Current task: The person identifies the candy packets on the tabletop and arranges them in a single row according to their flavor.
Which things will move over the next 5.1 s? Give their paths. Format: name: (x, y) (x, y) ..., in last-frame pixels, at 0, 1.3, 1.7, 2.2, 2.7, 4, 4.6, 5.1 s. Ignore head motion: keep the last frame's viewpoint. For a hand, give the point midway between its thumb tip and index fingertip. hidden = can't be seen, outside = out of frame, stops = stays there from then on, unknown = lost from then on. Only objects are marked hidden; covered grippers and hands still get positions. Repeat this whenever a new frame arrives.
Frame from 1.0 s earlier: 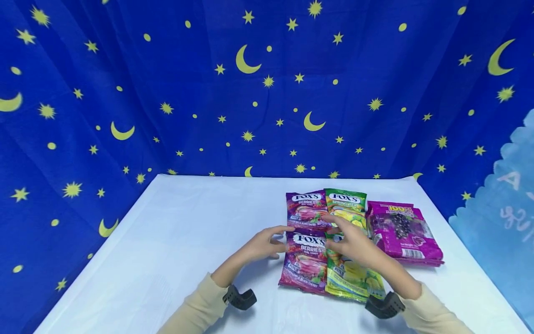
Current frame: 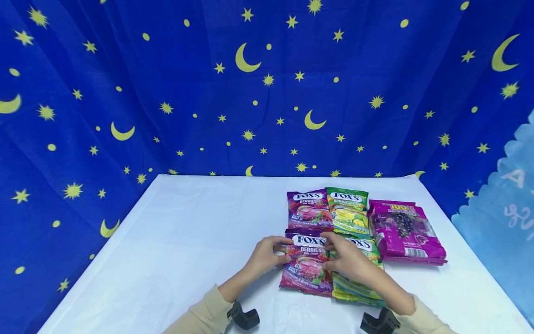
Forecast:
purple Fox's Berries candy packet: (308, 263) (308, 263) (308, 262) (307, 262) (306, 262) (259, 231) (234, 219) (217, 215)
left hand: (291, 252) (289, 253) (290, 254) (288, 254) (288, 254) (242, 222) (216, 208) (199, 206)
right hand: (318, 251) (322, 251) (324, 250) (320, 250) (317, 248) (273, 220) (249, 211) (230, 210)

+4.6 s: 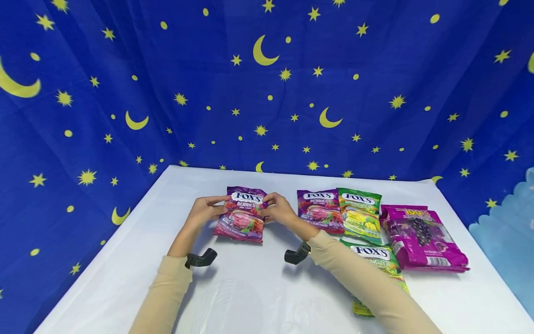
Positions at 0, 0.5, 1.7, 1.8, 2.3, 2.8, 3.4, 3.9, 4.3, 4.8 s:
purple Fox's Berries candy packet: (243, 214) (226, 209) stops
left hand: (226, 203) (208, 200) (207, 207) (207, 208) (209, 204) (243, 195) (276, 200) (292, 202) (297, 208) (300, 213)
right hand: (258, 208) (239, 205) (237, 212) (238, 212) (239, 216) (264, 207) (308, 197) (330, 197) (337, 200) (334, 206)

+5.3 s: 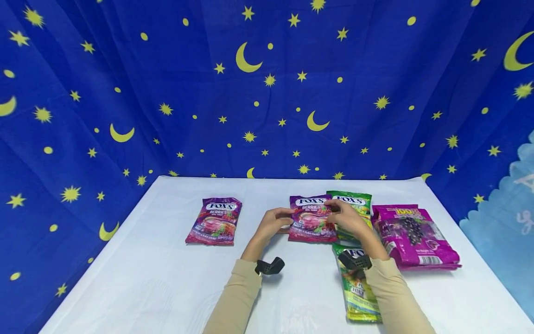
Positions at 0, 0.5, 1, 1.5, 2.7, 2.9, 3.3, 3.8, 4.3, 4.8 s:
purple Fox's Berries candy packet: (312, 219) (313, 221) (313, 219) (312, 220) (313, 220) (312, 220) (299, 225) (278, 225) (260, 224) (251, 224)
left hand: (291, 218) (292, 217) (293, 217) (293, 216) (293, 216) (293, 217) (282, 222) (260, 222) (242, 218) (233, 220)
right hand: (324, 211) (326, 212) (326, 210) (325, 211) (327, 211) (325, 211) (313, 216) (293, 219) (275, 217) (266, 218)

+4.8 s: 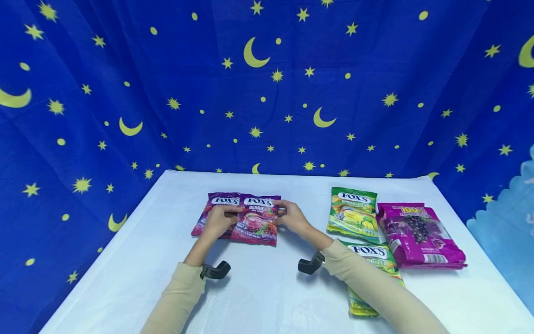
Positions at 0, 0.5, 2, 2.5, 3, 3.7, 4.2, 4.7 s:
left hand: (239, 215) (239, 215) (244, 215) (284, 239) (321, 261) (344, 275) stops
right hand: (271, 214) (271, 214) (296, 222) (326, 234) (353, 250) (388, 272) (384, 275) (394, 274)

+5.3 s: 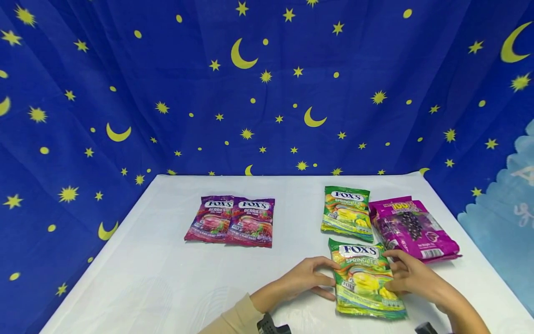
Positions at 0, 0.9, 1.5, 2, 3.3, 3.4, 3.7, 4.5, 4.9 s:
green Fox's Spring Tea candy packet: (365, 278) (364, 278) (364, 278) (353, 273) (317, 250) (317, 250) (316, 248) (310, 245) (298, 230)
left hand: (337, 277) (336, 278) (337, 279) (330, 272) (299, 250) (298, 249) (296, 249) (291, 242) (282, 227)
right hand: (384, 270) (383, 271) (382, 271) (369, 264) (333, 238) (332, 238) (331, 237) (325, 235) (312, 223)

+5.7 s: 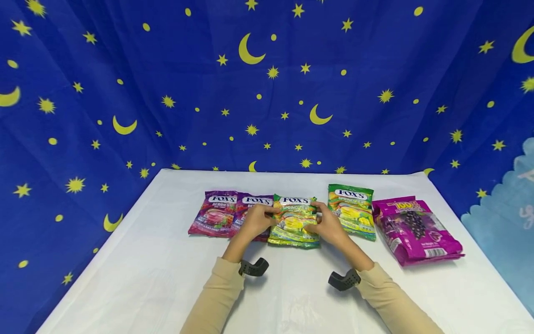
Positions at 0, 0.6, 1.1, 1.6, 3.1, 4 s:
right hand: (306, 215) (306, 217) (306, 217) (306, 217) (306, 217) (322, 216)

